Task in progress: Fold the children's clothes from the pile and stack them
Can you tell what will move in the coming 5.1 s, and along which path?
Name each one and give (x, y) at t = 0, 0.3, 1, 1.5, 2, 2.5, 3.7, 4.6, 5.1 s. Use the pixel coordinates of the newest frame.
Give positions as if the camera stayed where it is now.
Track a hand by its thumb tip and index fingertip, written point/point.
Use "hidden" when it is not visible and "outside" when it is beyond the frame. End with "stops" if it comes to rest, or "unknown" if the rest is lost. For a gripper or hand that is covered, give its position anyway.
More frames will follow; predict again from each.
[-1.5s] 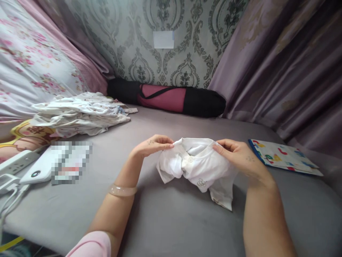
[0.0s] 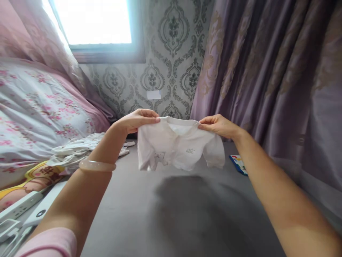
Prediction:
white long-sleeved baby shirt with bear print: (177, 144) (179, 155) (183, 149) (185, 151) (180, 145) (182, 146) (187, 202) (176, 199) (177, 184)
left hand: (161, 121)/(160, 122) (165, 127)/(163, 128) (167, 125)/(165, 126) (167, 127)/(166, 128) (164, 120)/(163, 121) (160, 120)/(160, 120) (152, 151)/(149, 155) (163, 162)/(163, 164) (166, 155)/(166, 156)
right hand: (197, 125)/(196, 127) (193, 130)/(193, 132) (196, 129)/(196, 132) (196, 130)/(196, 132) (199, 122)/(198, 124) (206, 123)/(202, 121) (218, 156)/(209, 156) (190, 164)/(190, 166) (190, 156)/(190, 158)

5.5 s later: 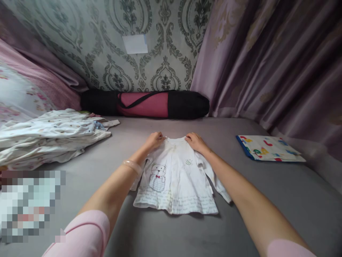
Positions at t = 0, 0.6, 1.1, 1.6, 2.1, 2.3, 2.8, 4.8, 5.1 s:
left hand: (165, 137)/(162, 138) (163, 137)/(161, 137) (189, 147)/(193, 147) (191, 148)/(196, 144) (203, 153)/(198, 143) (205, 155)/(199, 143) (206, 154)/(199, 143) (140, 155)/(138, 150) (128, 176)/(120, 182)
right hand: (186, 138)/(186, 138) (192, 134)/(189, 135) (225, 175)/(229, 178) (238, 159)/(241, 160) (239, 152)/(236, 151) (238, 153)/(237, 151) (241, 153)/(242, 152) unknown

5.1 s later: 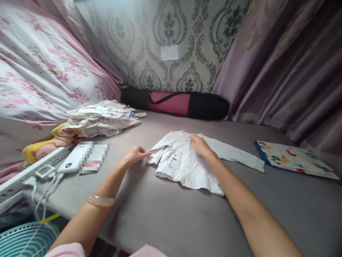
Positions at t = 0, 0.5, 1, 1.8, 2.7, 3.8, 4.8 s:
left hand: (153, 153)/(146, 157) (152, 156)/(148, 156) (135, 145)/(142, 142) (138, 127)/(138, 128) (135, 132)/(134, 131) (158, 136)/(153, 131) (163, 146)/(163, 141)
right hand: (195, 140)/(190, 136) (174, 136)/(176, 133) (173, 137)/(176, 132) (170, 138)/(173, 132) (167, 139)/(172, 132) (167, 139)/(172, 132) (165, 129)/(165, 131)

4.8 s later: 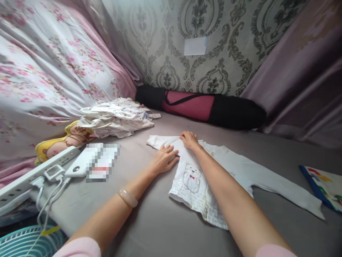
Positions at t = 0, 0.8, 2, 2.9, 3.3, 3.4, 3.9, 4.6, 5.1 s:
white long-sleeved baby shirt with bear print: (211, 176) (213, 175) (212, 182) stops
left hand: (178, 159)/(179, 152) (167, 149)/(159, 139) (174, 194)/(169, 181) (168, 190)/(172, 187) (168, 190)/(171, 188) (168, 190)/(171, 189) (206, 196)/(212, 190) (216, 200)/(220, 185) (196, 201)/(209, 197)
right hand: (181, 137)/(181, 138) (164, 136)/(164, 134) (269, 233)/(261, 220) (272, 250)/(259, 229) (279, 253)/(260, 236) (279, 254)/(262, 243) (239, 195)/(230, 185) (238, 251)/(229, 216) (229, 243)/(221, 236)

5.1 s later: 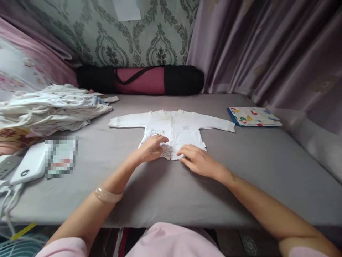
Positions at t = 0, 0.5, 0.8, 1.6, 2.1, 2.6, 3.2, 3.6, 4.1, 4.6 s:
left hand: (160, 148)/(170, 143) (168, 153)/(168, 154) (174, 154)/(173, 156) (144, 147)/(141, 150) (139, 146)/(138, 147) (158, 120)/(165, 119) (158, 123)/(164, 119) (165, 116)/(169, 116) (175, 126)/(179, 122) (175, 126)/(180, 122)
right hand: (182, 160)/(178, 159) (179, 143)/(179, 146) (178, 145)/(175, 146) (151, 131)/(150, 125) (146, 133)/(150, 124) (147, 134)/(153, 124) (130, 161)/(135, 145) (168, 136)/(160, 135) (180, 139)/(177, 128) (179, 170)/(172, 152)

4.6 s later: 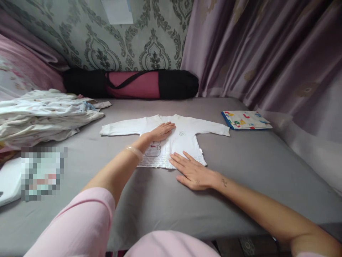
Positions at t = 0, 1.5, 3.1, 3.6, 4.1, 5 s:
left hand: (171, 132)/(175, 127) (176, 160)/(176, 148) (192, 134)/(190, 119) (179, 126)/(180, 116) unknown
right hand: (177, 180)/(168, 161) (217, 164)/(211, 166) (207, 102)/(207, 102) unknown

